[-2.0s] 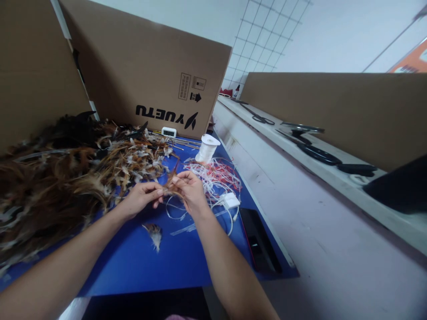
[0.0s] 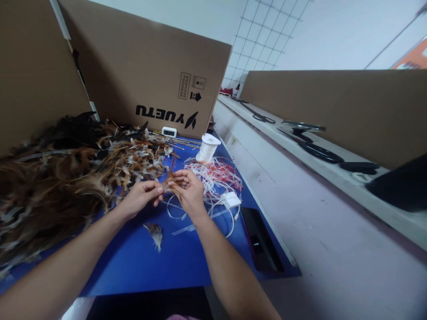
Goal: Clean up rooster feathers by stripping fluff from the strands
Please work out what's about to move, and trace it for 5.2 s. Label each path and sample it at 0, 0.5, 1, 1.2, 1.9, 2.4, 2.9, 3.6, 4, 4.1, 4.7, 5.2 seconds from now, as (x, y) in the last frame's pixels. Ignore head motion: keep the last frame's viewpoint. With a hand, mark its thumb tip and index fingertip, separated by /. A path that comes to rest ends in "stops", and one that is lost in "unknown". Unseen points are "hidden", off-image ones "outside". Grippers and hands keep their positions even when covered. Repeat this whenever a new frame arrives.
bunch of brown rooster feathers: (169, 182) (168, 182) (171, 185) (173, 187) (139, 160) (132, 156) (135, 157) (140, 161) (149, 164) (151, 165) (158, 171) (161, 173)
slender brown feather: hidden hidden hidden hidden hidden hidden (168, 171) (167, 168) (163, 183) (163, 184) (163, 190) hidden
left hand: (165, 190)/(162, 197) (164, 188)/(162, 196) (165, 190)/(162, 197) (166, 192)/(163, 199) (142, 171)/(140, 172) (136, 167)/(134, 169) (138, 168)/(138, 169) (141, 170)/(143, 172) (149, 174)/(149, 176) (151, 176)/(149, 177) (158, 180)/(156, 183) (161, 183)/(160, 185)
right hand: (169, 181)/(175, 176) (167, 183)/(172, 178) (176, 175)/(182, 171) (186, 169)/(191, 167) (173, 185)/(169, 184) (184, 184)/(180, 183) (169, 178)/(172, 177) (174, 174)/(175, 178) (173, 190)/(178, 192) (172, 191)/(177, 193) (171, 195)/(174, 197) (168, 193)/(173, 185)

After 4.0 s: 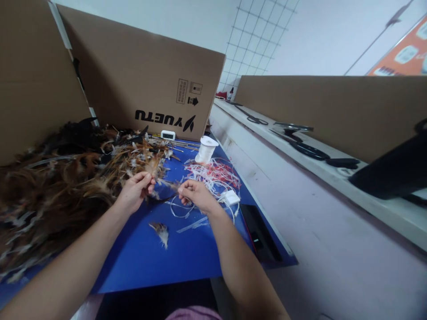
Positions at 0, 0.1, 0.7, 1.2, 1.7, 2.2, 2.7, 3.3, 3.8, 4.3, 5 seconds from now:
bunch of brown rooster feathers: (153, 166) (155, 167) (162, 172) (164, 174) (169, 178) (172, 181) (172, 181) (172, 182) (173, 182) (175, 182) (164, 175)
left hand: (154, 176)/(153, 178) (156, 177)/(154, 179) (162, 181)/(160, 184) (165, 184)/(163, 186) (168, 187)/(166, 189) (171, 189)/(169, 193) (171, 188)/(168, 192) (172, 190)/(170, 194) (172, 191)/(170, 195) (173, 192)/(170, 196) (163, 184)/(162, 188)
right hand: (177, 190)/(181, 192) (176, 191)/(180, 193) (175, 195)/(177, 197) (172, 193)/(176, 186) (173, 193)/(170, 195) (173, 192)/(170, 192) (179, 189)/(177, 191) (178, 190)/(176, 191) (178, 191)/(174, 192) (176, 191)/(173, 194) (209, 169)/(205, 170)

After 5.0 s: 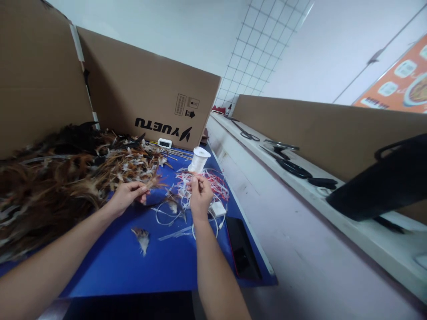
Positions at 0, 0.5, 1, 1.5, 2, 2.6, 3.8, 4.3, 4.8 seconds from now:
bunch of brown rooster feathers: (152, 180) (143, 174) (136, 168) (133, 163) (138, 169) (142, 173) hidden (146, 184) (146, 181)
long black feather: (155, 205) (155, 205) (155, 205) (155, 205) (153, 194) (170, 175) (165, 185) (163, 193) hidden
left hand: (150, 189)/(149, 193) (140, 181)/(140, 183) (129, 174)/(129, 175) (131, 173)/(130, 175) (134, 176)/(134, 178) (138, 181)/(137, 181) unknown
right hand: (195, 178)/(192, 179) (199, 181)/(202, 181) (174, 198)/(174, 195) (156, 206)/(157, 207) (162, 199)/(160, 200) (177, 186)/(181, 185) (171, 186)/(171, 185) (163, 196)/(157, 192) (158, 211)/(156, 206)

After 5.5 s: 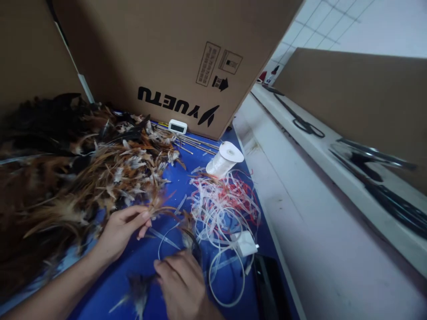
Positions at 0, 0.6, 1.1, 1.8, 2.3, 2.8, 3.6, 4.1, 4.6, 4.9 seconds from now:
bunch of brown rooster feathers: (157, 205) (155, 209) (158, 215) (149, 198) (151, 205) (156, 206) (163, 212) (163, 214) (164, 216) (158, 216)
long black feather: hidden (165, 247) (170, 252) (167, 232) (178, 220) (187, 232) (183, 230) (180, 232) (176, 244) (169, 252)
left hand: (151, 214)/(151, 220) (146, 218)/(149, 221) (148, 224)/(154, 222) (144, 212)/(146, 211) (146, 217)/(150, 218) (148, 218)/(151, 222) (153, 223)/(158, 224) stops
right hand: (164, 271)/(155, 265) (171, 254)/(169, 267) (166, 261)/(164, 275) (177, 253)/(180, 244) (151, 225)/(152, 224) (161, 226)/(159, 222) (164, 224)/(158, 223) (161, 228)/(153, 227) (159, 230)/(152, 227) (155, 243)/(147, 234)

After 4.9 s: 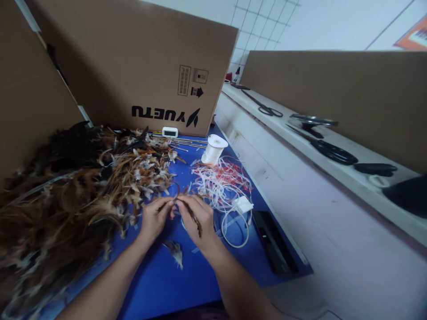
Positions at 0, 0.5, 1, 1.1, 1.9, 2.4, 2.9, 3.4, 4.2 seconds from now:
bunch of brown rooster feathers: (177, 193) (171, 192) (146, 180) (145, 180) (152, 182) (172, 201) (182, 210) stops
long black feather: (191, 213) (164, 197) (125, 175) (124, 175) (132, 181) (156, 205) (168, 233) (173, 234) (169, 231)
fluffy gray-brown feather: hidden hidden hidden hidden (175, 191) (194, 180) (191, 191) (189, 194) hidden
left hand: (173, 203)/(177, 203) (168, 197)/(169, 204) (146, 187)/(141, 191) (145, 187)/(141, 191) (155, 191)/(152, 196) (168, 201)/(168, 209) (176, 212)/(176, 217) stops
right hand: (181, 205)/(175, 201) (215, 197)/(211, 192) (179, 204)/(174, 205) (176, 203)/(171, 203) (179, 199)/(179, 193) (192, 191)/(195, 192) (184, 200)/(185, 200) (179, 205)/(183, 206) (179, 206)/(183, 208)

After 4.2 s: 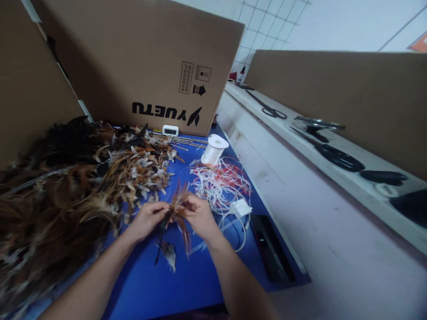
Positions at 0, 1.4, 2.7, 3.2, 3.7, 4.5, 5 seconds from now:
bunch of brown rooster feathers: (178, 208) (178, 209) (178, 207) (158, 184) (153, 181) (147, 178) (149, 177)
long black feather: (162, 232) (160, 232) (161, 224) (148, 191) (152, 183) (157, 171) (160, 172)
left hand: (173, 212)/(171, 219) (172, 215)/(171, 220) (172, 213)/(168, 222) (161, 196)/(158, 204) unknown
right hand: (173, 207)/(178, 209) (177, 208)/(179, 214) (180, 208)/(175, 202) (159, 228)/(152, 229) (103, 241)/(108, 230) (104, 257)/(107, 245) (105, 260)/(108, 241)

